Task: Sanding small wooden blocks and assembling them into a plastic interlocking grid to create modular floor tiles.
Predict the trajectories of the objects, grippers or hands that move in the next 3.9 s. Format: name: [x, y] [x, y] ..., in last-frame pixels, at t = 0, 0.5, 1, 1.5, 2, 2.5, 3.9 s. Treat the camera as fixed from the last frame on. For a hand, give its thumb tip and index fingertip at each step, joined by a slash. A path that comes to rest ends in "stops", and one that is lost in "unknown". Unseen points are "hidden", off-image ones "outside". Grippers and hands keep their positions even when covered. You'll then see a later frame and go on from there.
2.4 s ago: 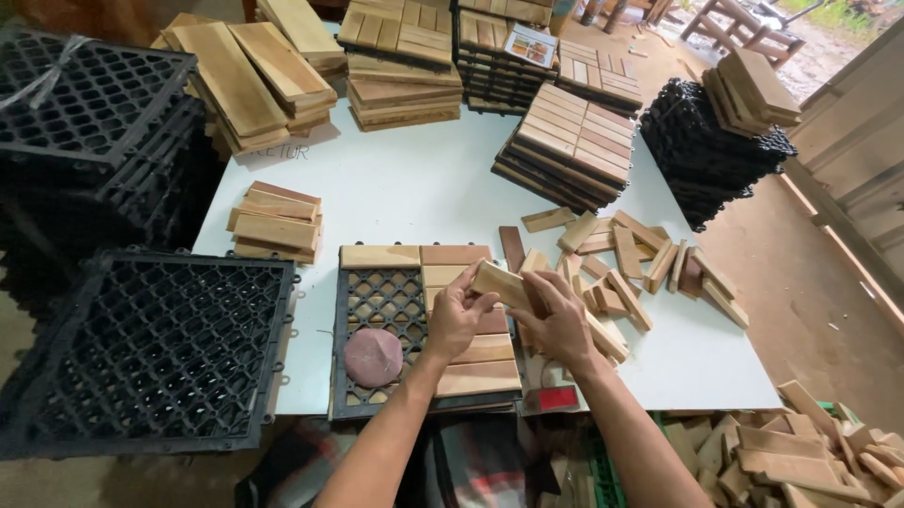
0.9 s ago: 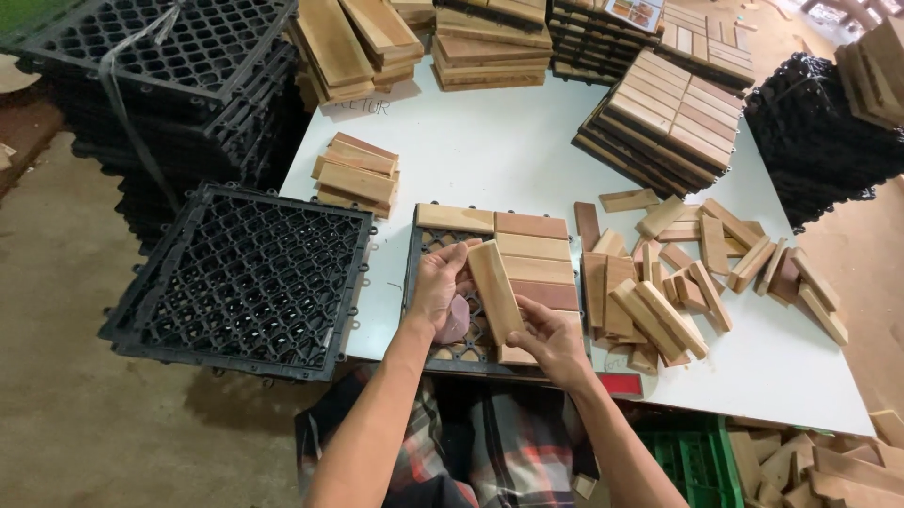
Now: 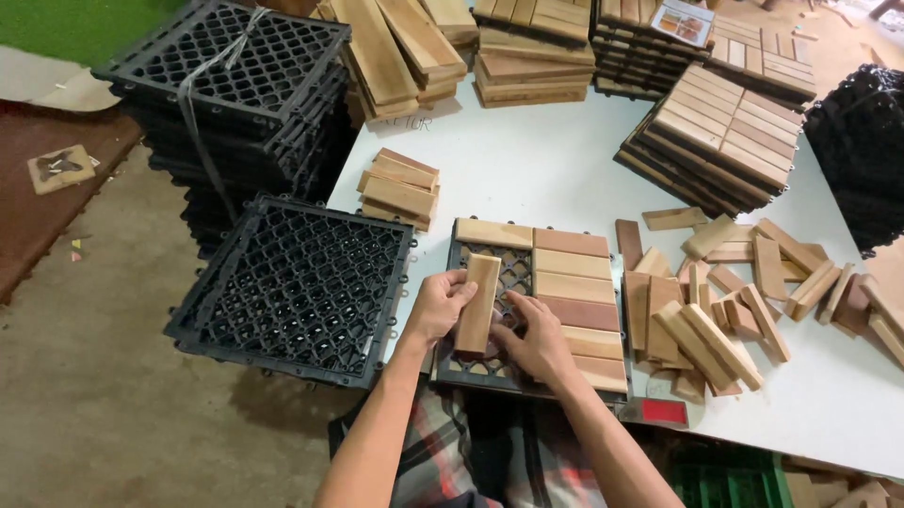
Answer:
light wooden slat: [477, 303] [454, 298] [499, 309] [514, 309] [506, 293] [505, 296] [508, 304]
round maroon sanding disc: [493, 336] [506, 294] [516, 279] [524, 273] [547, 269] [555, 270] [532, 284]
left hand: [480, 281]/[483, 280] [453, 280]/[455, 284] [514, 313]/[504, 308] [522, 311]/[515, 314] [520, 299]/[507, 292] [515, 301]/[508, 293] [518, 308]/[515, 303]
right hand: [491, 331]/[506, 293] [495, 297]/[517, 275] [515, 287]/[512, 268] [521, 274]/[513, 270] [545, 259]/[534, 256] [551, 263]/[541, 255] [523, 292]/[515, 271]

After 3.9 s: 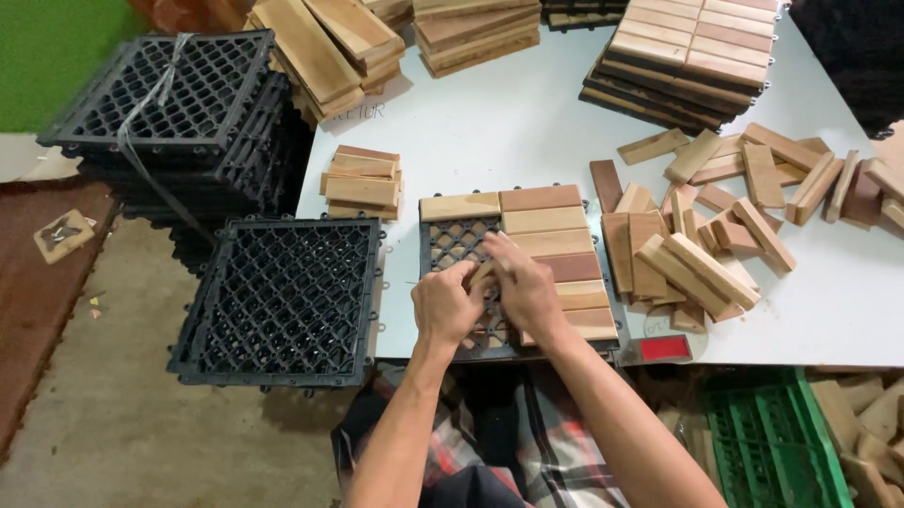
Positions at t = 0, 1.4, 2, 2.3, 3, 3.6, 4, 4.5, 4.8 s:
light wooden slat: [477, 279] [474, 282] [472, 302] [473, 298] [488, 288] [479, 284] [477, 282] [475, 284] [468, 273]
round maroon sanding disc: [497, 254] [510, 263] [527, 265] [548, 268] [546, 277] stops
left hand: [488, 282]/[484, 277] [482, 278]/[476, 271] [480, 279]/[467, 234] [476, 270]/[461, 236] [470, 263]/[462, 246] [471, 273]/[455, 225] [464, 268]/[446, 229] [463, 273]/[418, 234] [488, 293]/[477, 278]
right hand: [494, 263]/[481, 244] [504, 254]/[485, 237] [528, 237]/[514, 241] [537, 250]/[558, 239] [499, 304]/[494, 282] [499, 329]/[494, 305] [508, 332]/[502, 295] [509, 331]/[500, 295] [534, 284]/[533, 270]

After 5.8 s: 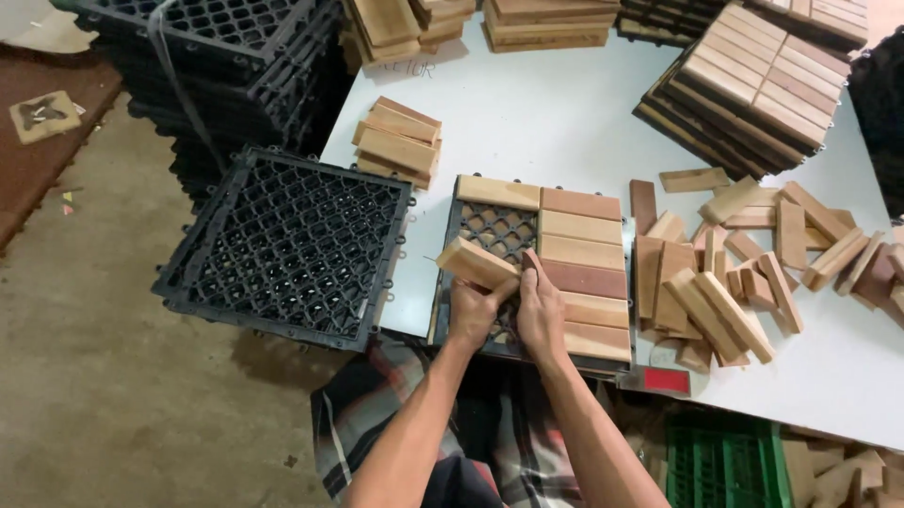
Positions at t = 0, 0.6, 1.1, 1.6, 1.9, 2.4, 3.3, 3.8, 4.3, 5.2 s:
light wooden slat: [480, 267] [493, 261] [503, 253] [520, 261] [516, 250] [493, 262] [493, 265] [497, 265] [496, 284] [484, 282]
round maroon sanding disc: [531, 268] [551, 272] [555, 264] [561, 268] [596, 261] [555, 273] [572, 279] [567, 272] [555, 272] [557, 290]
left hand: [518, 282]/[509, 269] [531, 277]/[521, 265] [544, 273]/[540, 265] [555, 283]/[552, 276] [561, 271]/[548, 248] [545, 282]/[525, 256] [532, 284]/[521, 260] [534, 284]/[523, 259] [544, 298]/[534, 274] [541, 285]/[526, 280]
right hand: [534, 272]/[528, 247] [562, 255]/[531, 232] [585, 248]/[558, 236] [581, 251]/[557, 239] [622, 256]/[594, 228] [564, 279]/[550, 252] [591, 279]/[571, 252] [582, 263]/[562, 241] [570, 261]/[544, 248] [538, 294]/[538, 259]

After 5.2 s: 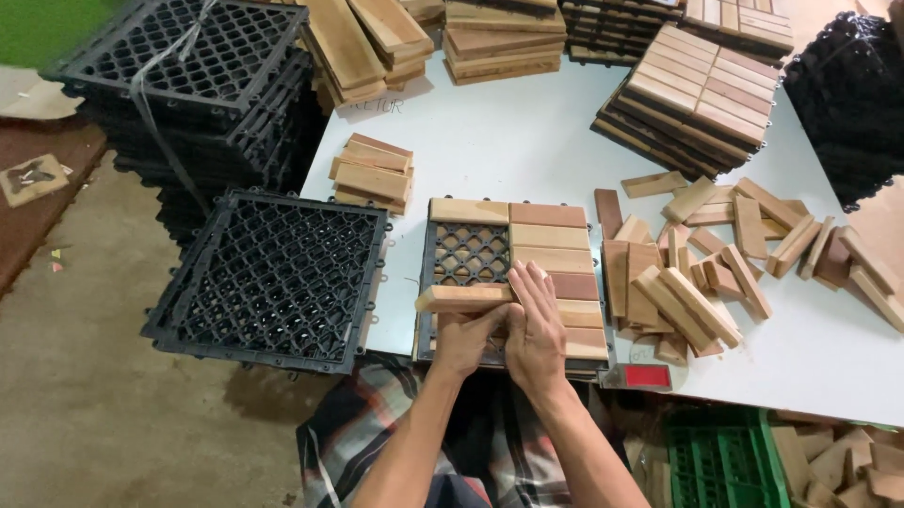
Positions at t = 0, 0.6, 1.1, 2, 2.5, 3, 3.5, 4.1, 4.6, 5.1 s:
light wooden slat: [466, 298] [477, 270] [485, 279] [456, 257] [464, 251] [478, 259] [497, 271] [498, 276] [499, 276] [475, 271]
round maroon sanding disc: [531, 298] [534, 309] [497, 263] [488, 363] [558, 292] [582, 292] [582, 292] [582, 292] [582, 292] [563, 298]
left hand: [519, 296]/[506, 293] [465, 257]/[492, 276] [476, 257]/[500, 278] [443, 239]/[466, 251] [486, 256]/[468, 239] [482, 258]/[477, 237] [446, 268]/[462, 249] [432, 271]/[467, 263] [462, 279]/[464, 260] [485, 277]/[475, 262]
right hand: [513, 303]/[510, 270] [548, 313]/[534, 286] [501, 279]/[482, 255] [514, 333]/[478, 339] [544, 283]/[548, 266] [497, 308]/[525, 267] [534, 303]/[558, 260] [546, 309]/[562, 263] [541, 308]/[557, 270] [553, 311]/[590, 296]

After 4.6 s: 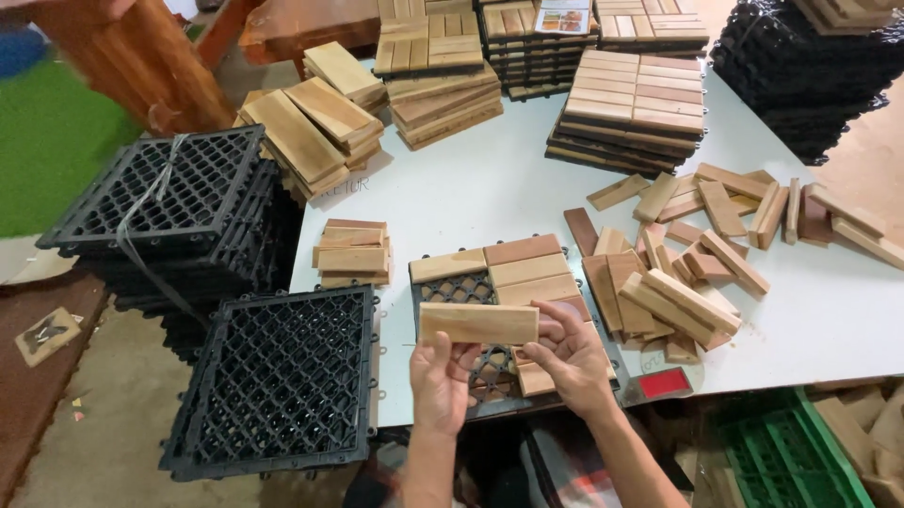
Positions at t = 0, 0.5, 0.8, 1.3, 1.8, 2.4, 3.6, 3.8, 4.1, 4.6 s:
light wooden slat: [479, 323] [462, 321] [469, 328] [462, 321] [471, 330] [471, 343] [492, 359] [481, 357] [492, 368] [475, 364]
round maroon sanding disc: [559, 319] [556, 324] [548, 328] [512, 317] [528, 301] [520, 305] [542, 328] [538, 327] [537, 329] [559, 332]
left hand: [444, 336]/[445, 315] [472, 324]/[461, 312] [501, 333]/[472, 320] [519, 316]/[511, 312] [527, 318]/[515, 316] [517, 328]/[509, 316] [534, 350]/[528, 336] [535, 344]/[520, 335] [538, 349]/[527, 340] [521, 360]/[510, 354]
right hand: [525, 345]/[531, 304] [549, 339]/[582, 316] [537, 338]/[555, 310] [520, 329]/[510, 305] [532, 328]/[525, 304] [518, 333]/[513, 299] [564, 317]/[552, 308] [532, 354]/[524, 321] [539, 346]/[531, 317] [576, 321]/[559, 304]

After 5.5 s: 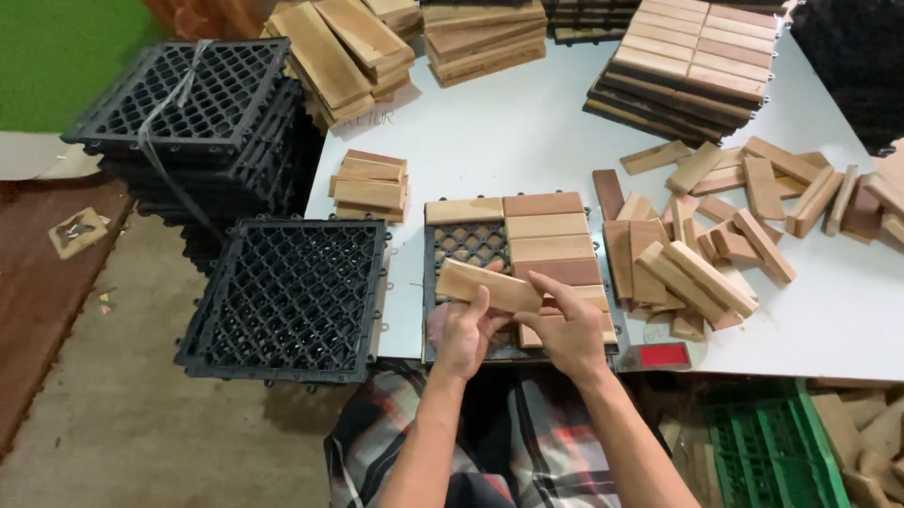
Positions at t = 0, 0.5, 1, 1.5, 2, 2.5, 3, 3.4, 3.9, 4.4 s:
light wooden slat: [489, 286] [482, 278] [466, 227] [461, 221] [469, 206] [466, 219] [468, 223] stops
light wooden slat: [712, 278] [712, 278] [712, 278] [712, 278] [712, 278] [712, 278] [712, 278] [715, 277] [665, 261] [532, 277]
left hand: [486, 285]/[494, 267] [469, 281]/[448, 253] [452, 242]/[426, 215] [448, 237]/[426, 210] [486, 219]/[469, 185] [498, 238]/[493, 213] [494, 242]/[495, 216] [594, 255]/[587, 225] [657, 282]/[632, 210] [531, 306]/[523, 267]
right hand: [515, 317]/[534, 272] [518, 304]/[539, 262] [496, 248]/[505, 217] [490, 240]/[503, 216] [484, 230]/[507, 180] [490, 253]/[501, 213] [495, 250]/[509, 214] [635, 246]/[643, 214] [673, 288]/[695, 248] [560, 287]/[549, 243]

